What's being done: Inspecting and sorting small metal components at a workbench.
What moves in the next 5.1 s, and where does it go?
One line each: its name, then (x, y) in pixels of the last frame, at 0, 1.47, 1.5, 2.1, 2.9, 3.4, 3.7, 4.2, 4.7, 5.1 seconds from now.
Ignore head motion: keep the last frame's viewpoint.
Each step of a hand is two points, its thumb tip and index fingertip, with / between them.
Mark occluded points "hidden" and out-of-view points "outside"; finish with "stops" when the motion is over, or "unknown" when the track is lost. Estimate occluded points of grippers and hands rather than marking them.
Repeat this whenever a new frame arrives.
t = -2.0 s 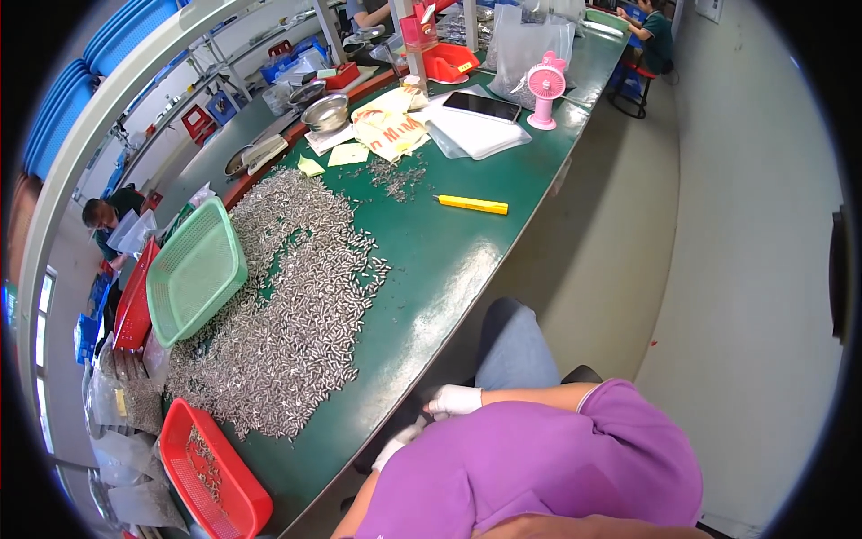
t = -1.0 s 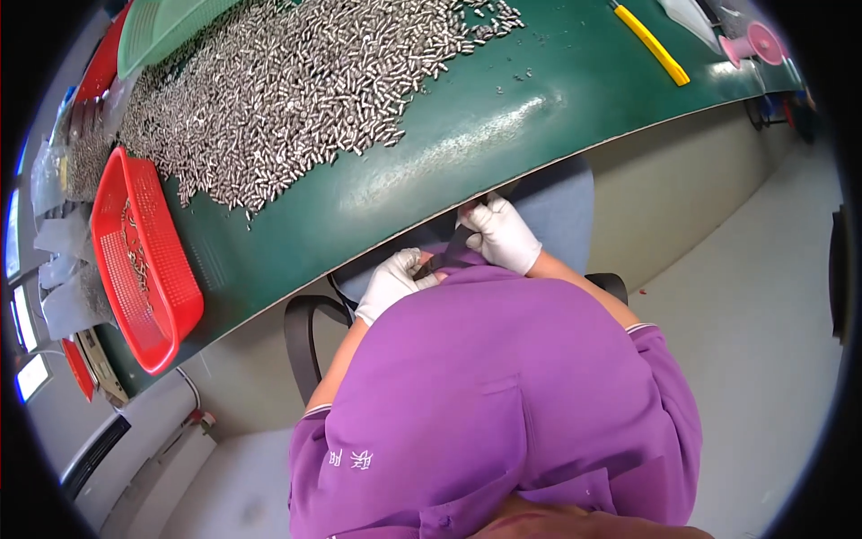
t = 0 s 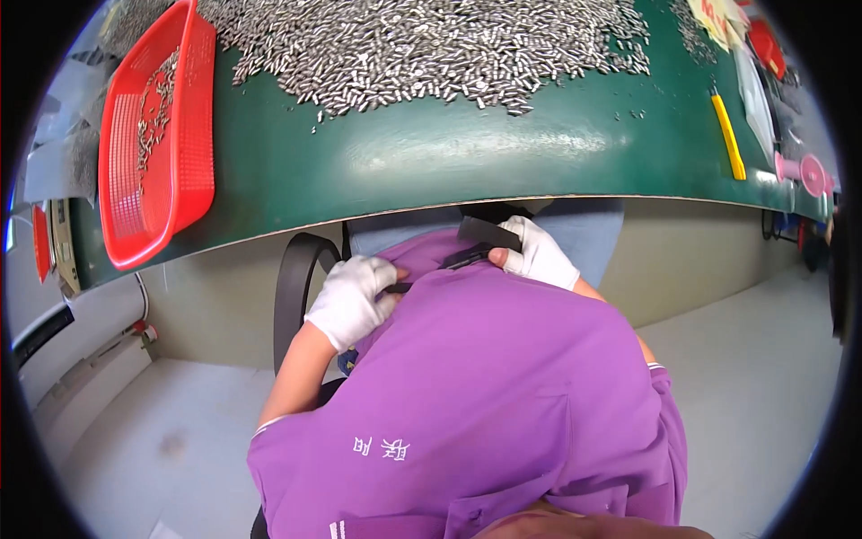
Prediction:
left hand: (396, 297)/(400, 275) (381, 273)/(374, 281) (381, 273)/(373, 284) (359, 276)/(350, 285) (436, 356)/(449, 332) (435, 347)/(448, 328) (441, 346)/(446, 331) (442, 248)/(444, 242) (482, 269)/(469, 254) (477, 276)/(467, 255)
right hand: (488, 261)/(493, 250) (422, 282)/(427, 260) (424, 280)/(428, 259) (432, 282)/(427, 262) (476, 289)/(473, 265) (482, 280)/(484, 256) (517, 275)/(509, 260) (521, 248)/(519, 242) (521, 251)/(520, 244) (502, 273)/(503, 249)

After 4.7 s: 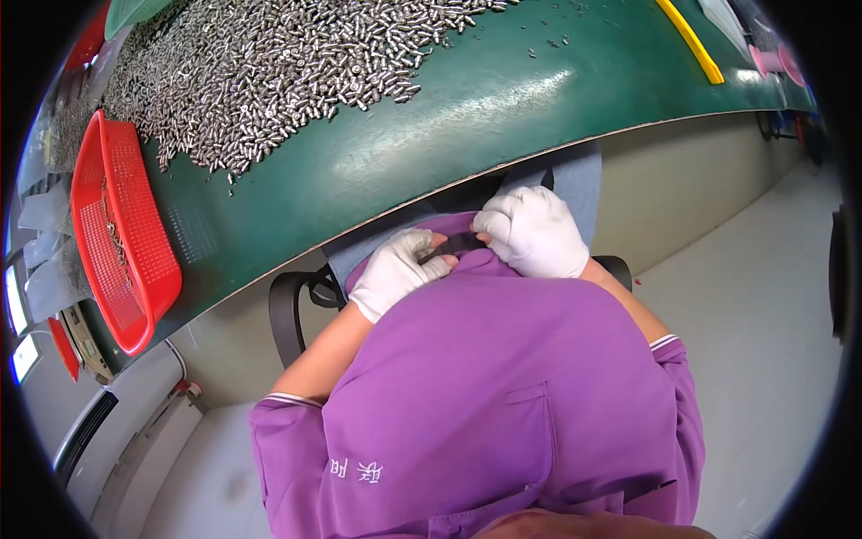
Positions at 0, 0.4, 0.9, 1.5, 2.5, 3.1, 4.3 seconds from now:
left hand: (455, 260)/(443, 246) (454, 269)/(441, 248) (457, 272)/(445, 251) (454, 268)/(444, 251) (451, 266)/(440, 248) (453, 269)/(442, 250) (460, 227)/(455, 215)
right hand: (491, 231)/(487, 225) (473, 262)/(471, 234) (467, 261)/(462, 238) (461, 262)/(458, 236) (476, 257)/(465, 232) (491, 258)/(483, 241) (498, 216)/(502, 204)

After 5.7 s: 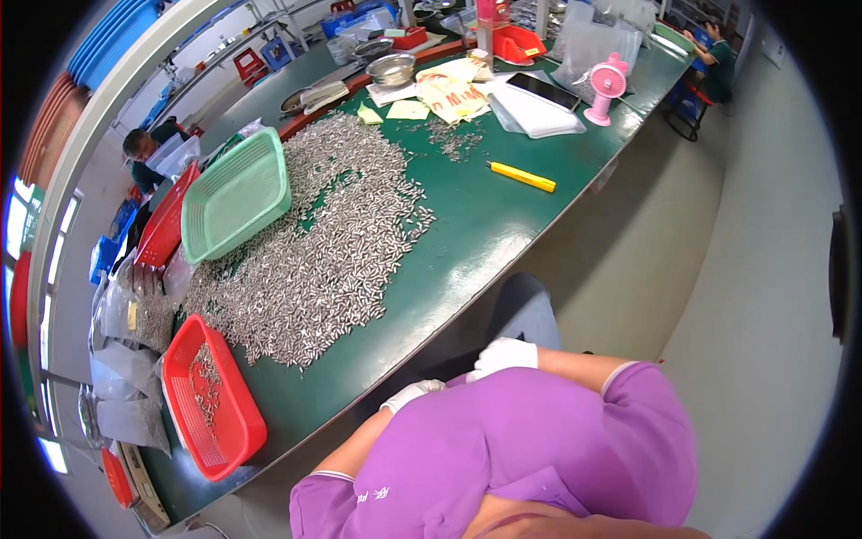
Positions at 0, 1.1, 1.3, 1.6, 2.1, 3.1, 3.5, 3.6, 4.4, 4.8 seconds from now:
left hand: (445, 401)/(450, 399) (239, 298)/(246, 286) (252, 295)/(260, 284) (261, 292)/(270, 282) (297, 293)/(305, 294) (279, 295)/(286, 287) (300, 295)/(309, 295) (301, 296)/(309, 297) (287, 297)/(299, 294) (294, 299)/(302, 294)
right hand: (485, 375)/(486, 373) (329, 263)/(325, 261) (323, 261)/(323, 260) (327, 275)/(326, 268) (302, 284)/(296, 279) (321, 280)/(323, 276) (302, 292)/(297, 284) (304, 301)/(295, 293) (308, 272)/(307, 264) (299, 297)/(297, 288)

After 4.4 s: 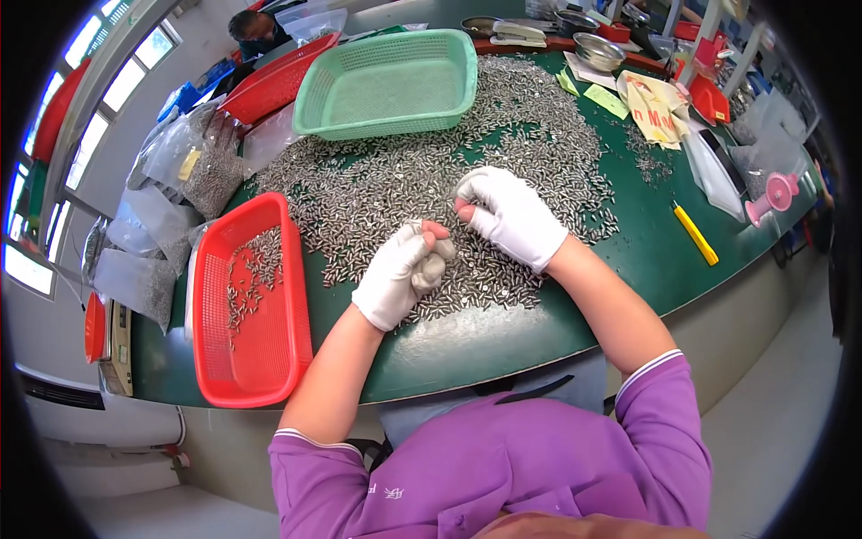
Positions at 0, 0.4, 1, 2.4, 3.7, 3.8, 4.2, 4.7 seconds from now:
right hand: (465, 213)/(467, 204) (445, 239)/(446, 227) (450, 238)/(445, 226) (452, 228)/(451, 218) (449, 236)/(438, 226) (451, 231)/(441, 212) (454, 238)/(456, 226) (452, 223)/(453, 216)

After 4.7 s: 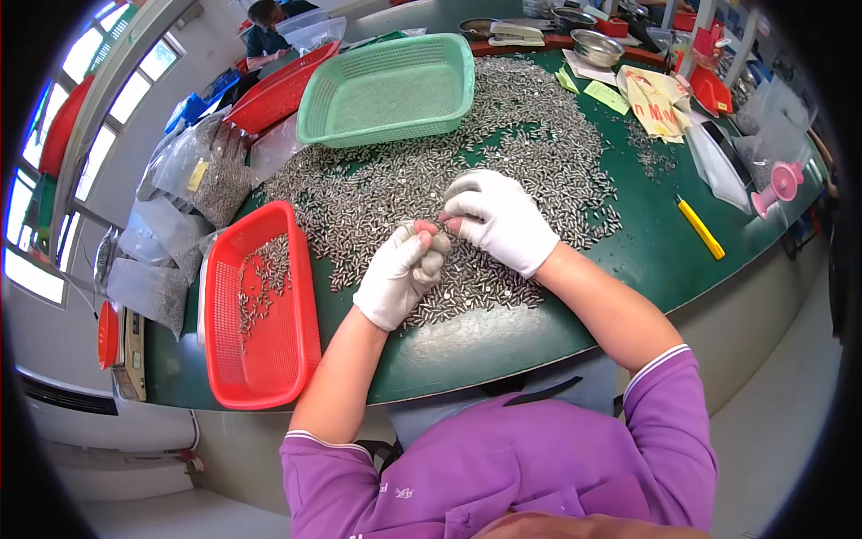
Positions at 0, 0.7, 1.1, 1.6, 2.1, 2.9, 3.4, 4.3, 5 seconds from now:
small silver metal pins: (428, 236) (440, 238) (435, 243) (418, 239) (426, 242) (448, 238) stops
left hand: (426, 230)/(435, 228) (438, 236)/(444, 231) (437, 237)/(439, 243) (413, 225)/(423, 233) (420, 224)/(429, 231) (440, 240)/(452, 242) (445, 244)/(460, 235) (436, 235)/(453, 236) (444, 241)/(447, 238)
right hand: (453, 226)/(454, 219) (446, 240)/(444, 226) (465, 205)/(464, 192) (690, 222)/(695, 223) (678, 246)/(682, 244) (456, 231)/(450, 226) (455, 235)/(449, 231) (449, 237)/(446, 230) (450, 242)/(452, 232)

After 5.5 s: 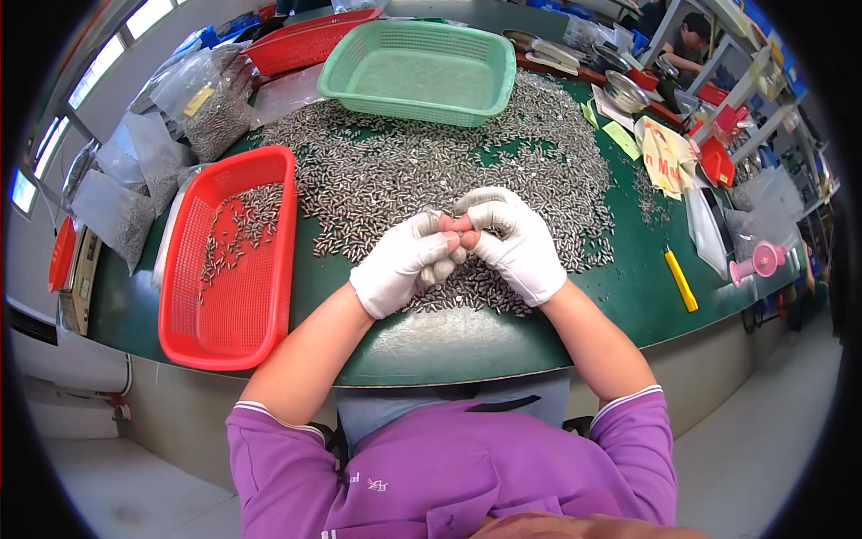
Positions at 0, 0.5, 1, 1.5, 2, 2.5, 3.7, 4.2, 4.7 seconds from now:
small silver metal pins: (457, 234) (457, 233) (454, 229) (448, 229) (449, 229) (456, 236) (443, 226) (456, 237) (439, 232)
left hand: (454, 236)/(460, 229) (456, 234)/(454, 226) (448, 230)/(442, 223) (448, 229)/(442, 221) (447, 229)/(446, 224) (453, 237)/(465, 235) (441, 223)/(448, 225) (453, 237)/(456, 230) (438, 218)/(451, 231)
right hand: (460, 242)/(462, 225) (461, 239)/(470, 227) (468, 232)/(471, 219) (478, 217)/(477, 208) (472, 228)/(473, 211) (463, 242)/(453, 225) (473, 223)/(476, 211) (463, 241)/(459, 226) (465, 240)/(465, 230)

